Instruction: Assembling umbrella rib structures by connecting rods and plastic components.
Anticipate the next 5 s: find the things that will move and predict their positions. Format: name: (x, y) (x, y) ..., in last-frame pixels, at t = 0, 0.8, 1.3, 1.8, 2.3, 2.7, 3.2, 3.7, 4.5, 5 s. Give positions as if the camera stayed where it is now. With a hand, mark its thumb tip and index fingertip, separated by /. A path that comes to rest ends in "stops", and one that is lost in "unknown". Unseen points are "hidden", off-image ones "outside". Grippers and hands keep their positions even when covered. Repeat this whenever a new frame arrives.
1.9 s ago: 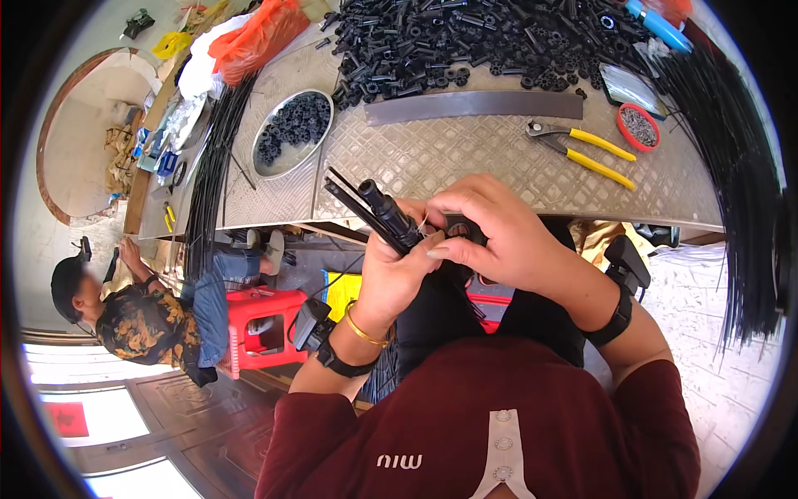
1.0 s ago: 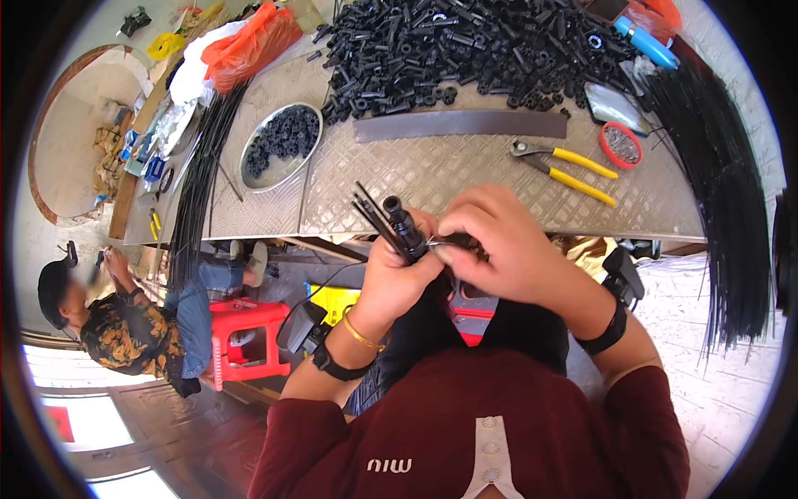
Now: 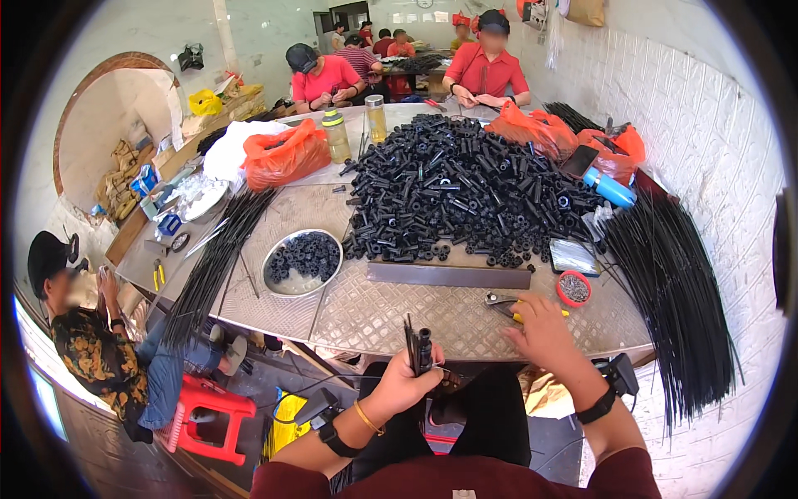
black umbrella rib bundle with runner: (421, 358) (409, 369) (427, 377) (427, 377) (428, 376) (431, 391) (432, 408) (427, 394) (430, 376) (438, 388)
yellow-handled cutting pliers: (519, 309) (524, 304) (492, 366) (491, 371) (492, 374) (497, 391) (494, 430) (489, 422) (489, 398) (484, 423)
left hand: (441, 377)/(435, 366) (443, 396)/(424, 367) (459, 408)/(436, 375) (460, 404)/(440, 375) (464, 399)/(443, 377) (461, 420)/(446, 391) (459, 441)/(461, 400) (455, 428)/(454, 393) (455, 409)/(453, 376) (454, 430)/(459, 396)
right hand: (505, 336)/(514, 315) (523, 327)/(531, 319) (510, 374)/(503, 362) (509, 381)/(502, 371) (506, 384)/(496, 374) (508, 408)/(501, 396) (504, 443)/(493, 455) (514, 441)/(489, 440) (519, 419)/(495, 383) (503, 442)/(492, 447)

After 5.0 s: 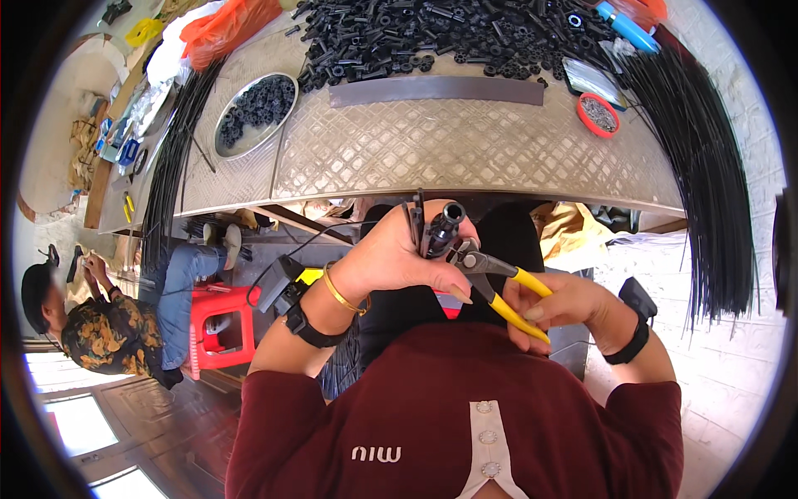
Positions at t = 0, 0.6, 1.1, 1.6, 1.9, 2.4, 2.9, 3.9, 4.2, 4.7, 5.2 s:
black umbrella rib bundle with runner: (436, 235) (424, 237) (421, 233) (402, 191) (402, 187) (397, 186) (383, 217) (422, 247) (408, 219) (389, 196) (401, 202)
yellow-handled cutting pliers: (504, 286) (506, 278) (502, 280) (515, 194) (493, 182) (489, 191) (463, 263) (508, 275) (497, 230) (488, 235) (483, 268)
left hand: (463, 296)/(467, 246) (465, 296)/(466, 256) (467, 292)/(467, 253) (364, 181)/(436, 165) (372, 167)/(432, 167) (368, 163)/(431, 175) (353, 206)/(421, 214) (462, 287)/(456, 242) (457, 260)/(445, 222) (384, 211)/(430, 194) (389, 213)/(452, 218)
right hand: (528, 313)/(513, 318) (534, 296)/(523, 308) (520, 293)/(510, 310) (558, 203)/(549, 172) (546, 189)/(535, 158) (539, 203)/(530, 180) (473, 299)/(457, 297) (533, 299)/(498, 268) (534, 288)/(497, 245) (529, 263)/(494, 214) (505, 285)/(491, 301)

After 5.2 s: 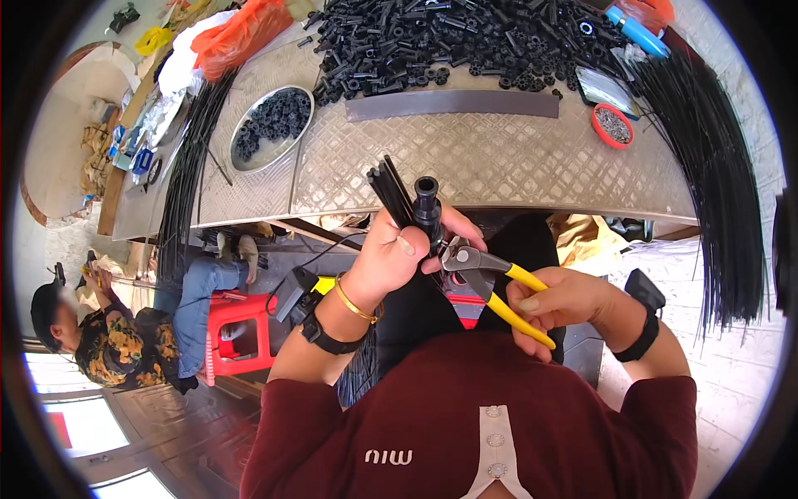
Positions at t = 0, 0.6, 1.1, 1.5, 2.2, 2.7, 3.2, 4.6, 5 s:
black umbrella rib bundle with runner: (421, 225) (428, 219) (420, 204) (426, 189) (418, 201) (434, 189) (452, 210) (419, 234) (416, 236)
yellow-handled cutting pliers: (501, 284) (508, 277) (517, 236) (512, 220) (606, 97) (624, 99) (491, 170) (520, 216) (514, 246)
left hand: (412, 238)/(471, 237) (406, 237)/(469, 235) (408, 203)/(461, 196) (419, 182)/(457, 190) (395, 193)/(445, 181) (429, 188)/(466, 176) (449, 208)/(468, 164) (469, 266)/(448, 189) (474, 274)/(452, 227)
right hand: (522, 301)/(509, 317) (523, 293)/(516, 311) (545, 262)/(544, 247) (543, 238)/(537, 224) (611, 125)/(614, 111) (607, 106)/(607, 121) (474, 188)/(466, 212) (525, 250)/(531, 233) (535, 272)/(530, 254)

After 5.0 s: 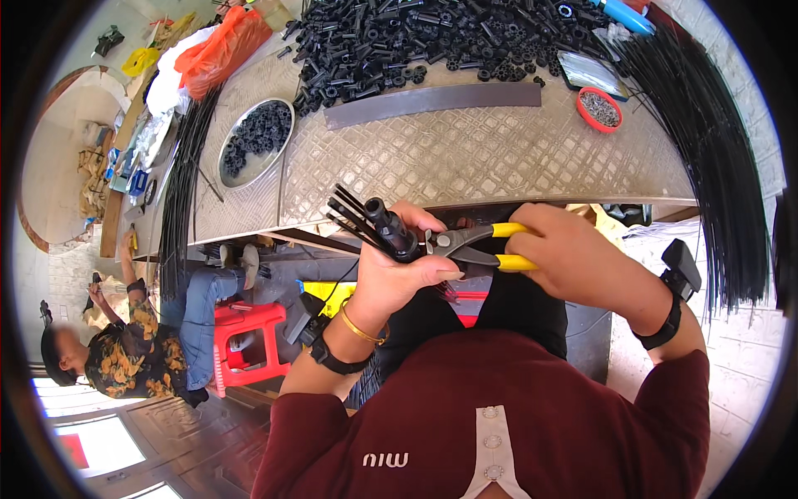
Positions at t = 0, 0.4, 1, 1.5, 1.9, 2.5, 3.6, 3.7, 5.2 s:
black umbrella rib bundle with runner: (398, 242) (394, 247) (390, 245) (394, 243) (398, 229) (397, 229) (476, 267) (478, 267) (411, 276)
yellow-handled cutting pliers: (496, 246) (486, 244) (483, 245) (481, 245) (479, 232) (481, 234) (539, 146) stops
left hand: (458, 276)/(434, 229) (452, 284)/(423, 228) (447, 284)/(420, 230) (453, 261)/(424, 234) (452, 252)/(429, 223) (445, 239)/(426, 217) (456, 306)/(453, 276) (453, 318)/(446, 289) (391, 282)/(387, 259)
right hand: (524, 269)/(517, 252) (522, 261)/(501, 232) (518, 260)/(498, 233) (511, 262)/(507, 250) (504, 260)/(486, 230) (503, 254)/(498, 236) (451, 290)/(459, 278) (439, 290)/(445, 278) (427, 283)/(410, 276)

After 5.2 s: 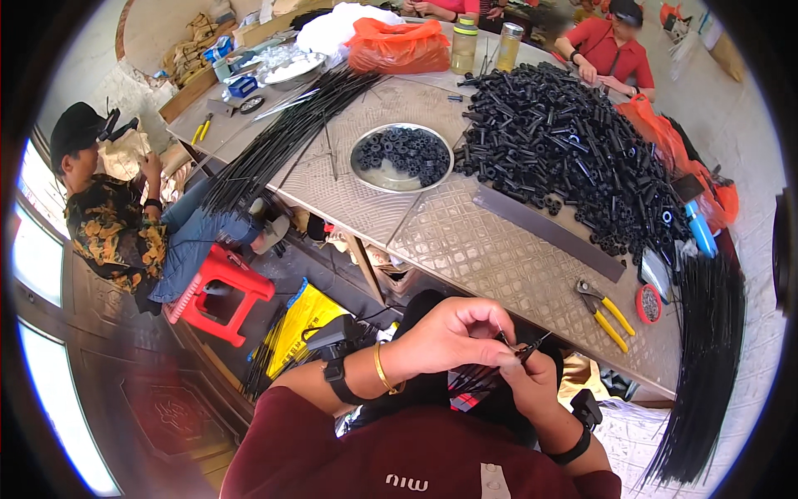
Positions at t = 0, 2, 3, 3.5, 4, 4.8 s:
black umbrella rib bundle with runner: (505, 358) (511, 334) (517, 341) (523, 356) (517, 359) (503, 353)
black plastic notched ring cap: hidden (516, 251) (525, 288) (529, 315) (528, 325) (520, 335)
left hand: (503, 357)/(507, 339) (516, 239)/(515, 243) (522, 303)/(528, 281) (518, 329)/(540, 306) (521, 340)/(540, 301) (521, 353)/(536, 307)
right hand: (502, 367)/(491, 355) (515, 316)/(499, 315) (510, 325)/(493, 320) (501, 343)/(495, 340) (507, 346)/(499, 348) (461, 335)/(461, 358)

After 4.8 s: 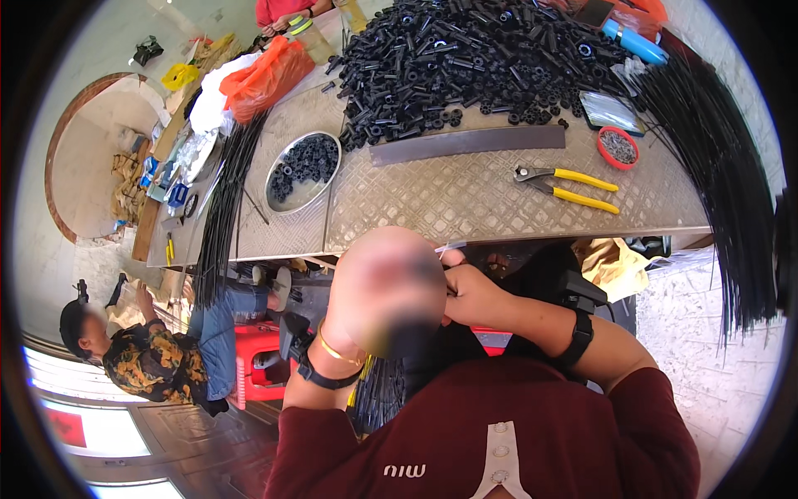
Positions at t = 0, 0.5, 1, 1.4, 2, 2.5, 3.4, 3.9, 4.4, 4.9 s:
black umbrella rib bundle with runner: (445, 293) (437, 300) (443, 259) (457, 284) (467, 287) (476, 281) (460, 281) (463, 289) stops
yellow-handled cutting pliers: (562, 185) (562, 185) (562, 185) (562, 185) (562, 185) (553, 180) (520, 252) (537, 270) (533, 300) (527, 308)
black plastic notched ring cap: (418, 276) (417, 284) (412, 261) (429, 267) (431, 263) (456, 267) (451, 258) (454, 270) (456, 281) (453, 280)
left hand: (429, 292)/(426, 237) (439, 314)/(429, 275) (442, 267)/(424, 259) (454, 273)/(440, 266) (459, 273)/(448, 256) (436, 252)/(468, 236) (441, 229)/(479, 236) (481, 264)/(496, 249) (496, 310)/(486, 275) (492, 318)/(486, 278)
right hand: (409, 294)/(431, 313) (406, 311)/(420, 319) (456, 301)/(452, 239) (461, 249)/(457, 258) (472, 281)/(471, 256) (558, 205)/(568, 183) (546, 277)/(526, 255) (562, 296)/(547, 278) (561, 321)/(531, 292) (564, 337)/(523, 295)

